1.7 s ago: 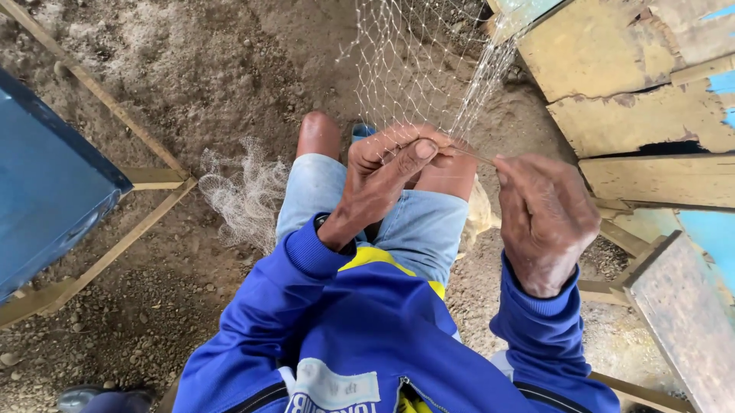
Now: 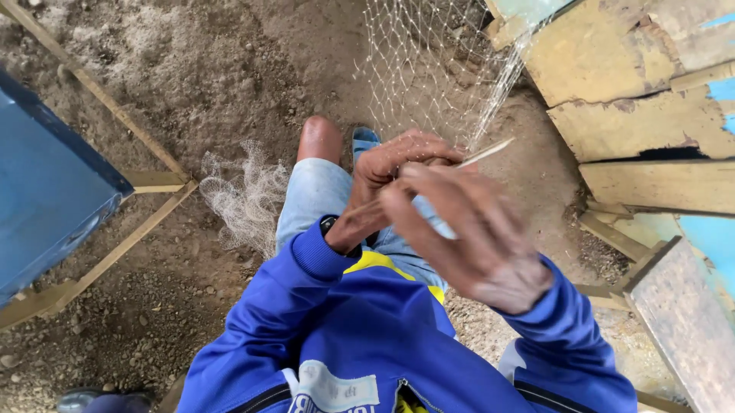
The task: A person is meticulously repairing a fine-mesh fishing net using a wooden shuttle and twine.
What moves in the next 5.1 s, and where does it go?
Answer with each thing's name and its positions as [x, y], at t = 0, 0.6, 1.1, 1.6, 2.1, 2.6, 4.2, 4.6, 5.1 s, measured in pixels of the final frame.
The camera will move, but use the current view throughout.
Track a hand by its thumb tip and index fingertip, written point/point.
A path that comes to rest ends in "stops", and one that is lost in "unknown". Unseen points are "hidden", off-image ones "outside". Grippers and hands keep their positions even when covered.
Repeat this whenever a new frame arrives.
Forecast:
wooden netting shuttle: [442, 174] [344, 270] [292, 281] [253, 308] [253, 326] [238, 328] [563, 125] [479, 139] [482, 133]
fine white mesh fishing net: [436, 67] [433, 64] [426, 63] [421, 65] [401, 57] [412, 56] [391, 46] [399, 50] [411, 57]
left hand: [419, 175]/[453, 160] [433, 161]/[446, 155] [433, 161]/[444, 155] [438, 159]/[441, 151] [426, 153]/[424, 141] [441, 147]/[436, 144] [394, 130]/[407, 132] [398, 133]/[413, 144] [402, 140]/[417, 150]
right hand: [407, 217]/[396, 196] [309, 314]/[303, 293] [245, 321]/[217, 299] [348, 145]/[186, 341] [164, 397]/[152, 367] [149, 391]/[150, 376] [562, 62]/[580, 61] [479, 130]/[482, 131] [466, 132]/[467, 130]

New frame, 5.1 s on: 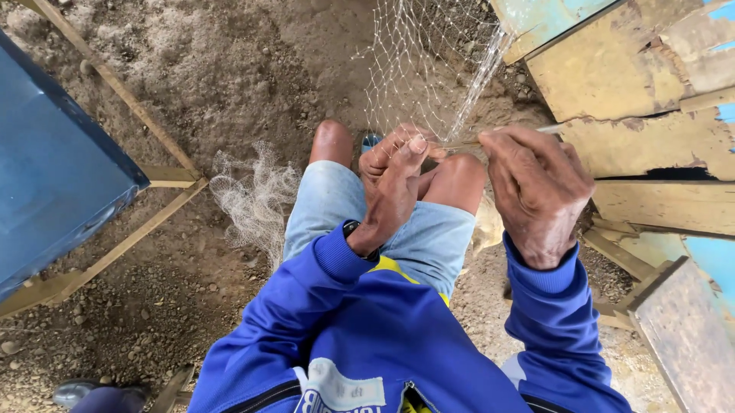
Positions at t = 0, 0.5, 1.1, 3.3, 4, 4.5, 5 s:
wooden netting shuttle: [500, 139] [474, 138] [427, 287] hidden [491, 159] [449, 158] [490, 116]
left hand: [422, 142]/[435, 153] [436, 150]/[446, 154] [431, 145]/[441, 141] [409, 160]/[423, 166] [416, 158]/[430, 170] [424, 152]/[428, 155] [421, 150]/[422, 152]
right hand: [483, 137]/[485, 135] [461, 155]/[468, 151] [432, 322]/[423, 307] [659, 97]/[637, 92] [473, 159]/[476, 156] [444, 165]/[444, 161] [590, 146]/[588, 117]

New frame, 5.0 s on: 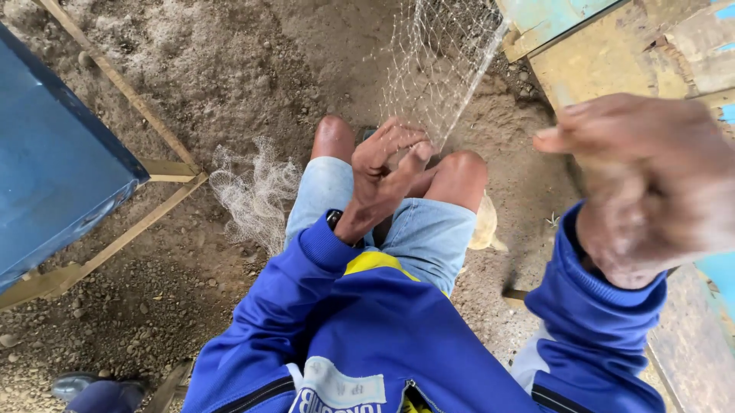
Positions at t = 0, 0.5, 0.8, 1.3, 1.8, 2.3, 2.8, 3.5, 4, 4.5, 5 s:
wooden netting shuttle: [500, 112] [572, 43] [527, 60] [524, 76] [528, 81] [536, 82] [532, 82] [529, 80] [516, 82] [500, 84] [476, 113]
fine white mesh fishing net: [440, 63] [441, 68] [434, 66] [430, 71] [429, 73] [428, 75] [426, 76] [432, 79] stops
left hand: [427, 146]/[427, 147] [423, 149]/[430, 161] [417, 148]/[422, 160] [414, 149]/[419, 157] [413, 149]/[410, 172] [414, 148]/[421, 159] [415, 148]/[404, 180] [416, 147]/[424, 159] [418, 148]/[423, 163] [424, 154]/[431, 161] [423, 156]/[430, 167]
right hand: [603, 145]/[602, 114] [543, 62]/[537, 54] [501, 106]/[485, 90] [481, 120]/[472, 116] [488, 121]/[474, 114] [492, 119]/[479, 114] [491, 117]/[474, 115] [495, 116]/[475, 110] [472, 114]/[476, 108] [438, 153]/[468, 118] [420, 196]/[465, 132]

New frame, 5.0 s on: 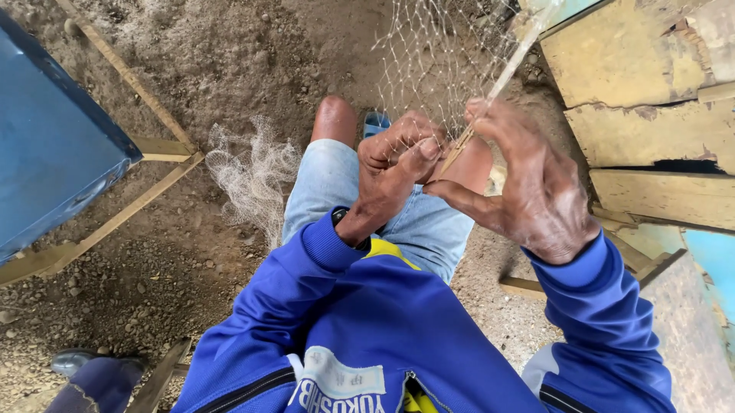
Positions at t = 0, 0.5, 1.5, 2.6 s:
wooden netting shuttle: [491, 98] [478, 121] [646, 260] [447, 212]
fine white mesh fishing net: [446, 63] [450, 62] [454, 56] [485, 81]
left hand: [433, 143]/[439, 156] [433, 145]/[440, 148] [454, 156]/[448, 146] [468, 176]/[459, 176]
right hand: [427, 185]/[480, 119] [466, 140]/[450, 143] outside/[696, 243] [451, 212]/[444, 201]

